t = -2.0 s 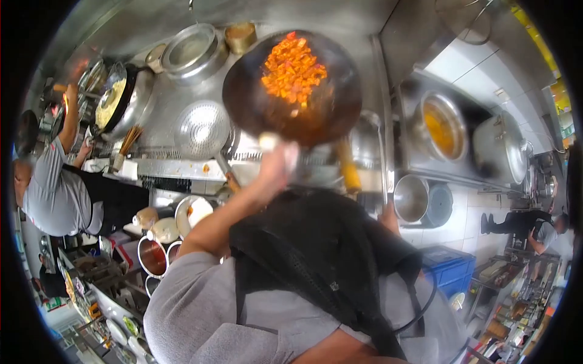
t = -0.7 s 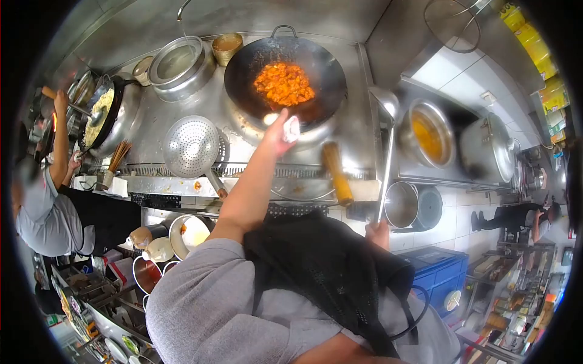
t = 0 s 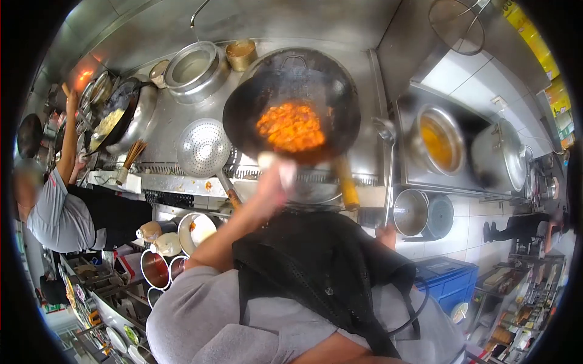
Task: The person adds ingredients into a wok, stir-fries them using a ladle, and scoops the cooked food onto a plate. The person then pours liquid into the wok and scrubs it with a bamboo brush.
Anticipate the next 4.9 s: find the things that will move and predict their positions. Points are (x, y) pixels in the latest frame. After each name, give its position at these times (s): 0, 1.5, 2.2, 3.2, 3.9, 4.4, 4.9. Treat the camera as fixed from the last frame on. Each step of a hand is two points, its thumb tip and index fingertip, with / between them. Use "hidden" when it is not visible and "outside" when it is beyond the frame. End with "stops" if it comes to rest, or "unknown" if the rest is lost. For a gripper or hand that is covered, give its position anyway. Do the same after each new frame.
black wok: (291, 116) (287, 101) (291, 107) (297, 89) (410, 240) (391, 286) (408, 270)
long steel ladle with wooden handle: (390, 168) (372, 108) (304, 126) (349, 123) (388, 299) (369, 333) (400, 335)
folded white cloth: (281, 168) (255, 135) (258, 156) (280, 128) (360, 208) (360, 251) (371, 247)
orange stir-fried food pieces: (291, 126) (291, 97) (293, 111) (298, 96) (408, 242) (390, 288) (406, 273)
left hand: (282, 159)/(285, 161) (258, 122)/(262, 126) (264, 150)/(265, 151) (286, 124)/(286, 127) (363, 214)/(361, 215) (360, 256)/(359, 256) (372, 255)/(372, 254)
right hand: (379, 229)/(381, 230) (367, 160)/(376, 138) (311, 149)/(309, 139) (359, 151)/(352, 144) (337, 317)/(353, 310) (323, 335)/(337, 334) (350, 345)/(364, 340)

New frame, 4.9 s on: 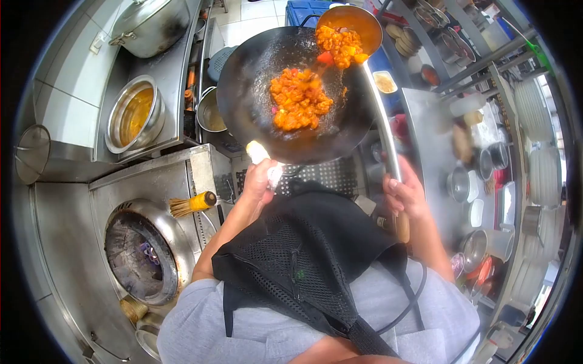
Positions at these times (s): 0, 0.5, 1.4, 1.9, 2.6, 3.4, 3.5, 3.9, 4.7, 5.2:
black wok: (296, 95) (266, 94) (145, 248) (141, 256) stops
long steel ladle with wooden handle: (378, 109) (342, 86) (138, 222) (120, 234) (128, 211) (132, 325) (132, 322) (161, 356) (94, 289) (126, 224)
folded white cloth: (265, 162) (245, 174) (192, 289) (172, 276) (196, 294) (220, 331) (222, 333) (236, 345) (236, 331) (255, 277)
orange stir-fried food pieces: (300, 98) (271, 95) (146, 241) (142, 253) stops
left hand: (274, 159)/(275, 158) (252, 170)/(253, 168) (187, 283)/(190, 284) (166, 273)/(169, 273) (185, 304)/(190, 289) (211, 337)/(212, 326) (215, 340)/(215, 328) (229, 350)/(226, 340) (227, 337)/(226, 327) (247, 280)/(247, 273)
right hand: (391, 182)/(386, 156) (379, 166)/(371, 136) (194, 215)/(174, 206) (163, 219)/(139, 214) (162, 170)/(143, 175) (136, 310)/(132, 311) (142, 312)/(132, 316) (178, 352)/(168, 348) (115, 300)/(110, 293) (173, 201)/(156, 204)

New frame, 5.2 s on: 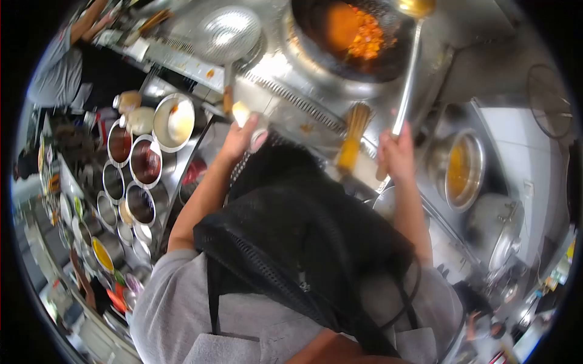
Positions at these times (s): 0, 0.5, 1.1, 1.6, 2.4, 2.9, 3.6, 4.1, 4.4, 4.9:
black wok: (353, 35) (353, 35) (353, 35) (353, 35) (353, 35) (357, 25) (352, 31) (352, 30) (342, 34) (338, 40)
long steel ladle with wooden handle: (410, 73) (207, 157) (184, 173) (175, 167) (362, 66) (367, 45) (389, 69) (380, 51) (380, 87) (368, 84)
folded white cloth: (251, 126) (184, 164) (181, 155) (184, 164) (287, 72) (326, 52) (316, 70) (308, 74) (299, 56) (283, 87)
orange stir-fried food pieces: (359, 32) (359, 32) (359, 32) (359, 32) (359, 32) (365, 32) (354, 34) (359, 23) (331, 37) (355, 15)
left hand: (254, 116)/(260, 119) (181, 156)/(185, 154) (177, 149)/(179, 146) (180, 157)/(185, 154) (290, 56)/(298, 62) (336, 40)/(337, 49) (325, 64)/(325, 69) (316, 70)/(318, 74) (308, 47)/(310, 52) (290, 84)/(292, 85)
right hand: (384, 134)/(395, 112) (256, 216)/(251, 180) (231, 213)/(207, 182) (216, 216)/(214, 179) (381, 148)/(386, 108) (376, 119)/(388, 84) (407, 164)/(409, 118) (392, 136)/(393, 97) (400, 198)/(411, 148) (381, 188)/(396, 143)

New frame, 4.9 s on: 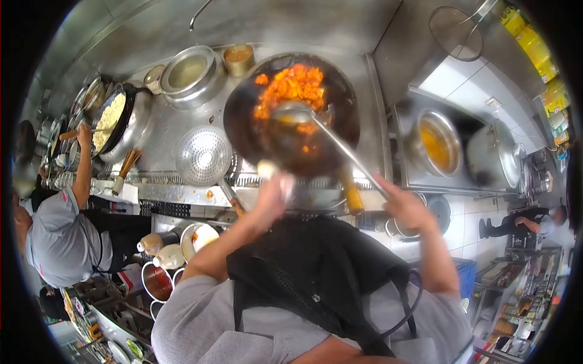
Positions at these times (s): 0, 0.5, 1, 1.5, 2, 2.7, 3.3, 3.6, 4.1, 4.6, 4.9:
black wok: (291, 116) (289, 127) (291, 115) (295, 99) (290, 104) (296, 106) (299, 102) (292, 118) (296, 92) (295, 96) (297, 97)
long steel ladle with wooden handle: (339, 146) (333, 140) (326, 129) (337, 143) (337, 153) (345, 139) (350, 138) (342, 132) (332, 140) (334, 128) (339, 126)
folded white cloth: (279, 179) (276, 199) (281, 187) (285, 135) (279, 150) (284, 143) (286, 141) (280, 184) (295, 137) (294, 142) (294, 143)
orange stir-fried food pieces: (291, 89) (290, 85) (293, 71) (293, 107) (288, 110) (291, 107) (297, 108) (294, 84) (295, 95) (293, 96) (292, 107)
left hand: (283, 175)/(284, 175) (281, 191)/(283, 191) (284, 176)/(287, 178) (288, 127)/(295, 132) (283, 142)/(286, 145) (284, 132)/(291, 135) (290, 132)/(293, 137) (284, 170)/(287, 174) (294, 123)/(304, 136) (298, 137)/(297, 140) (298, 139)/(299, 142)
right hand: (390, 205)/(380, 171) (382, 202)/(370, 170) (366, 192)/(357, 163) (395, 189)/(380, 157) (392, 204)/(380, 172) (407, 194)/(392, 163) (398, 178)/(384, 152) (383, 193)/(377, 164) (355, 198)/(358, 177) (378, 175)/(367, 149) (383, 163)/(371, 139)

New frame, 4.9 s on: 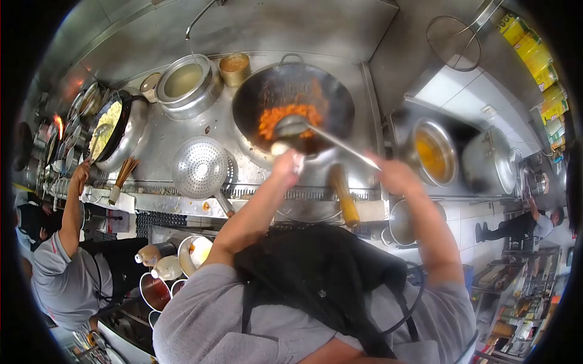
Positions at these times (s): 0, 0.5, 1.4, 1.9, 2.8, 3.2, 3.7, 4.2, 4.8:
black wok: (293, 109) (285, 103) (309, 126) (341, 129) (390, 359) outside outside outside outside
long steel ladle with wooden handle: (335, 141) (360, 111) (347, 157) (384, 172) outside outside outside outside outside
folded white cloth: (291, 157) (273, 154) (284, 182) (288, 177) (372, 325) (366, 346) (369, 349) (377, 350) (376, 344)
orange stir-fried food pieces: (288, 118) (281, 92) (303, 132) (340, 129) outside outside stops
left hand: (294, 153)/(295, 156) (280, 148)/(281, 149) (291, 177)/(289, 181) (296, 177)/(296, 177) (371, 330)/(369, 329) (364, 350)/(361, 349) (366, 353)/(364, 351) (373, 354)/(373, 351) (372, 349)/(372, 345)
right hand: (379, 177)/(367, 153) (365, 177)/(379, 142) (352, 199)/(355, 179) (392, 226)/(390, 206) outside outside outside outside outside

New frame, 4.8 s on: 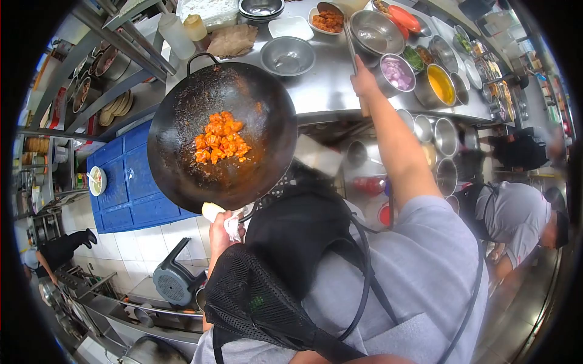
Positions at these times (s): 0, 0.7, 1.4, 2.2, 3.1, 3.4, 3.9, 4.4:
black wok: (222, 137) (234, 132) (223, 179) (198, 241) (201, 237) (189, 224) (211, 233) (202, 208)
long steel ladle with wooden handle: (351, 47) (371, 46) (284, 164) (248, 204) (250, 309) (235, 295) (275, 252) (245, 279)
folded white cloth: (224, 219) (250, 215) (238, 236) (238, 271) (237, 259) (235, 263) (240, 271) (228, 254)
orange stir-fried food pieces: (220, 138) (235, 135) (232, 190) (180, 238) (186, 277) (138, 249) (219, 245) (170, 282)
left hand: (227, 211)/(227, 214) (251, 205)/(255, 208) (235, 217)/(236, 221) (241, 267)/(243, 262) (248, 258)/(243, 254) (243, 259)/(233, 256) (242, 265)/(246, 266) (244, 251)/(236, 247)
right hand: (354, 78)/(359, 56) (373, 71)/(377, 54) (355, 201)/(339, 176) (301, 230)/(277, 198) (272, 322)/(255, 297) (308, 318)/(275, 288) (316, 260)/(295, 249) (297, 291)/(263, 266)

